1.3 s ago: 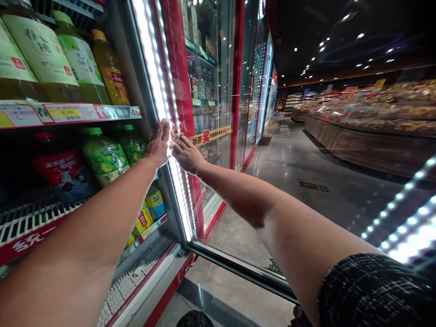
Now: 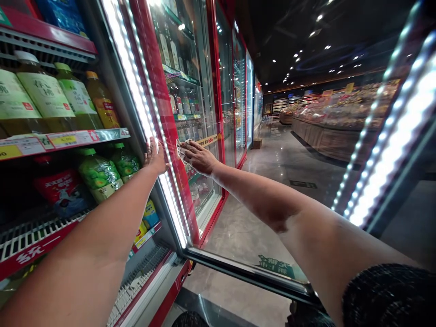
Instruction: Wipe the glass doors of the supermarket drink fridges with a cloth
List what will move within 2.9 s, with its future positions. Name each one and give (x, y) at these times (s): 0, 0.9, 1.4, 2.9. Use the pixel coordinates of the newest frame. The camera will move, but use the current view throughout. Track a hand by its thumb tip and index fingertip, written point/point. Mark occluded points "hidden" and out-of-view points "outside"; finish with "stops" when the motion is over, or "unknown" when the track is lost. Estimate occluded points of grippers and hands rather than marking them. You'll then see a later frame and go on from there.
beige cleaning cloth: (182, 150) (217, 141) (227, 153) (278, 153)
left hand: (169, 166)/(160, 142) (179, 165)/(165, 138) (178, 166)/(165, 138) (207, 151)/(176, 139)
right hand: (188, 156)/(175, 153) (219, 154)/(206, 145) (233, 160)/(218, 153) (284, 163)/(271, 154)

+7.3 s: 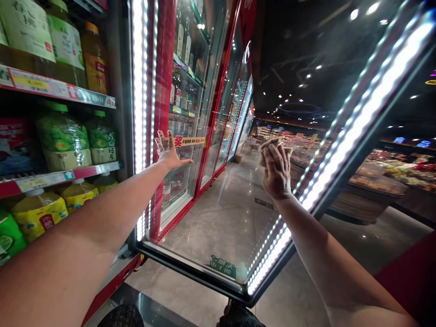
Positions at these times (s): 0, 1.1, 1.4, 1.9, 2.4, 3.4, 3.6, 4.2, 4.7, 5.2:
beige cleaning cloth: (273, 151) (238, 140) (242, 139) (221, 144) (204, 149) (181, 146) (187, 132) (177, 129) (165, 130) (156, 129)
right hand: (266, 166)/(262, 149) (234, 154)/(227, 138) (235, 154)/(229, 138) (221, 156)/(209, 144) (209, 158)/(196, 148) (185, 154)/(175, 146) (187, 145)/(177, 133) (176, 145)/(167, 133) (163, 144)/(154, 132) (156, 142)/(148, 133)

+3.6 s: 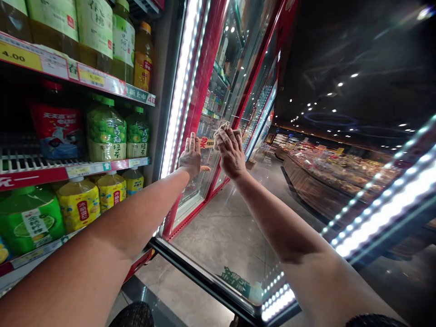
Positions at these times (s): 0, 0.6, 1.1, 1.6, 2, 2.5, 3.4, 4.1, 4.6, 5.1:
beige cleaning cloth: (223, 135) (212, 131) (199, 131) (191, 129) (192, 121) (188, 125) (202, 132) (216, 138) (223, 145) (238, 145)
left hand: (210, 170)/(200, 135) (209, 169)/(196, 139) (191, 157)/(186, 132) (180, 156)/(180, 125) (179, 157)/(181, 125) (179, 157)/(181, 128) (182, 156)/(180, 131) (183, 162)/(179, 131) (183, 162)/(176, 130) (185, 161)/(175, 132)
right hand: (221, 149)/(213, 135) (209, 148)/(201, 134) (195, 145)/(188, 132) (188, 142)/(181, 132) (187, 133)/(180, 123) (186, 133)/(179, 127) (203, 142)/(192, 133) (216, 149)/(206, 140) (222, 155)/(212, 143) (237, 158)/(228, 144)

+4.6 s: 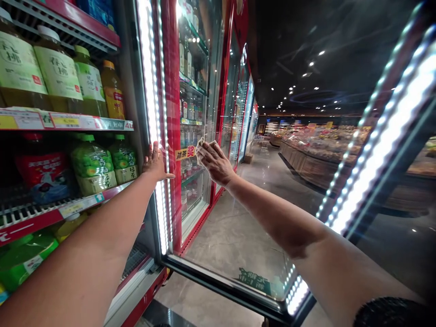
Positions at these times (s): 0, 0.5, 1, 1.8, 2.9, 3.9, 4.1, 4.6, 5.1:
beige cleaning cloth: (204, 152) (217, 148) (236, 144) (246, 165) (285, 166) (355, 153) (347, 163) (326, 154) (298, 147)
left hand: (174, 175)/(160, 147) (175, 174)/(159, 149) (176, 174)/(158, 149) (176, 177)/(158, 149) (179, 175)/(157, 152) (192, 162)/(166, 138) (203, 159)/(183, 129) (207, 160)/(187, 131) (207, 160)/(187, 130)
right hand: (205, 161)/(193, 151) (220, 160)/(207, 149) (236, 159)/(225, 146) (249, 178)/(238, 167) (285, 181)/(277, 167) (336, 170)/(348, 147) (334, 180)/(336, 159) (316, 170)/(312, 151) (293, 164)/(287, 146)

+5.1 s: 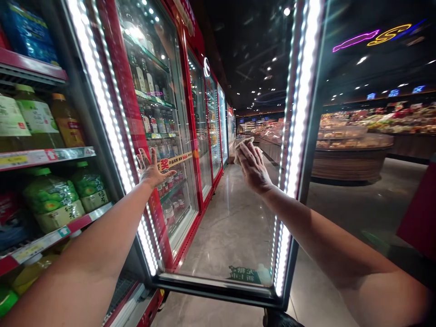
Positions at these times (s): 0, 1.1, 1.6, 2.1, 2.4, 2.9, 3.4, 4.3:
beige cleaning cloth: (243, 148) (219, 150) (207, 146) (204, 146) (192, 158) (181, 158) (188, 142) (157, 162)
right hand: (244, 163)/(235, 149) (222, 161)/(211, 148) (211, 158)/(198, 145) (204, 159)/(194, 146) (197, 166)/(184, 159) (185, 166)/(173, 159) (188, 154)/(177, 141) (164, 170)/(150, 167)

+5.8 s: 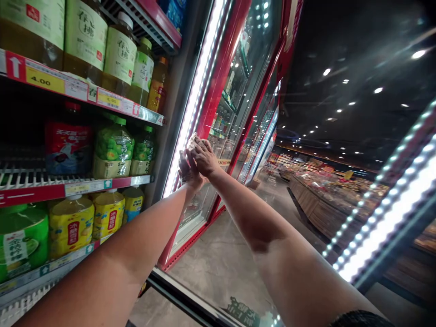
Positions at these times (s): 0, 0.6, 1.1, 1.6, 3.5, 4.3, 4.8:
beige cleaning cloth: (195, 145) (242, 163) (247, 159) hidden (198, 124) (204, 151) (219, 145)
left hand: (212, 174)/(187, 149) (213, 176)/(194, 147) (215, 181)/(201, 149) (213, 183)/(201, 152) unknown
right hand: (194, 153)/(189, 144) (241, 175)/(232, 162) (247, 174)/(240, 160) unknown

